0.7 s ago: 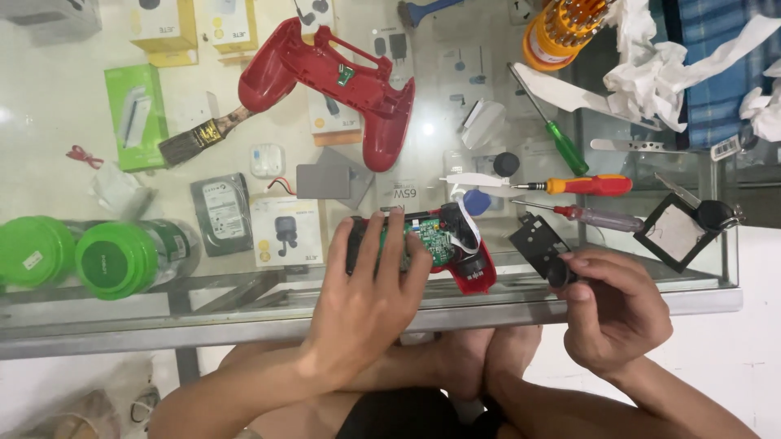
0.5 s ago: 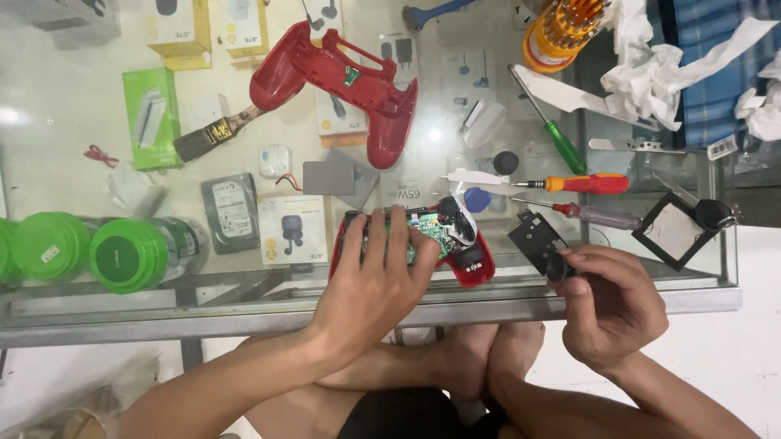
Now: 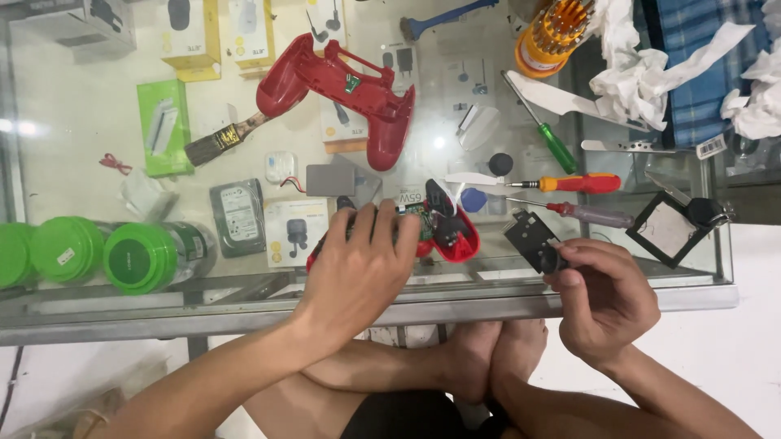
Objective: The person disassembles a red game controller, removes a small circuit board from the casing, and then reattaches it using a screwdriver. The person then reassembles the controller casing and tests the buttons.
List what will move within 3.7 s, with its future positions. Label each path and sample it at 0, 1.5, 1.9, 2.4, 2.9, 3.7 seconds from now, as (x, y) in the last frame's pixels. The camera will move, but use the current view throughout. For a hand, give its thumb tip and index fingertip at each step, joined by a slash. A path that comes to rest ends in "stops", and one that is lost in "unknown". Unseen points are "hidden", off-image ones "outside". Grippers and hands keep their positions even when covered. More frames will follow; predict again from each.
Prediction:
red game controller body: (409, 229) (390, 177) (398, 133) (398, 146) (405, 158) (415, 168)
black thumbstick cap: (549, 260) hidden hidden hidden (506, 191) (516, 193)
left hand: (399, 219)/(393, 240) (392, 191)/(389, 161) (399, 144)/(394, 124) (396, 159)/(391, 154) (402, 169)/(393, 174) (417, 187)/(406, 159)
right hand: (571, 265)/(573, 255) (504, 258)/(503, 247) (536, 229)/(508, 230) (510, 176)/(493, 157) (459, 191)/(468, 195) (468, 189)/(470, 205)

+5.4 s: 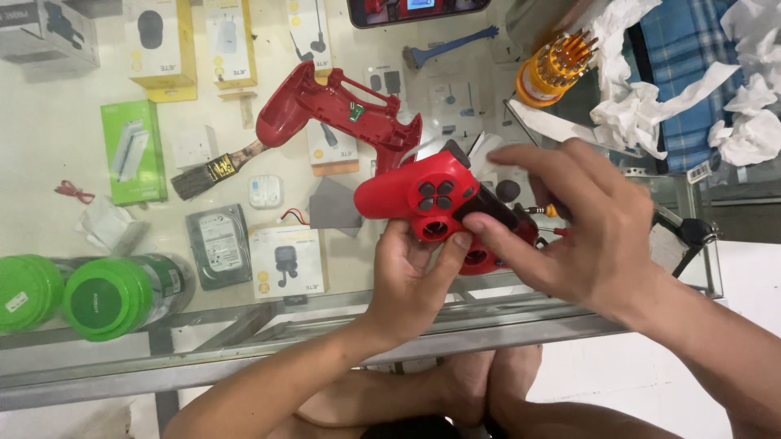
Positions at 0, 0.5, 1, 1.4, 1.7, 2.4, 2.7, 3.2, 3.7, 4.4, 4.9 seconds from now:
black thumbstick cap: hidden hidden hidden hidden hidden hidden hidden (535, 199) (531, 198) (534, 203) (562, 205)
left hand: (462, 236)/(452, 224) (446, 230)/(433, 215) (445, 234)/(430, 222) (464, 241)/(452, 232) (472, 243)/(462, 232) (469, 253)/(462, 244) (467, 253)/(453, 259) (469, 250)/(464, 248) (467, 249)/(458, 244) (469, 253)/(454, 251) (455, 243)/(438, 236)

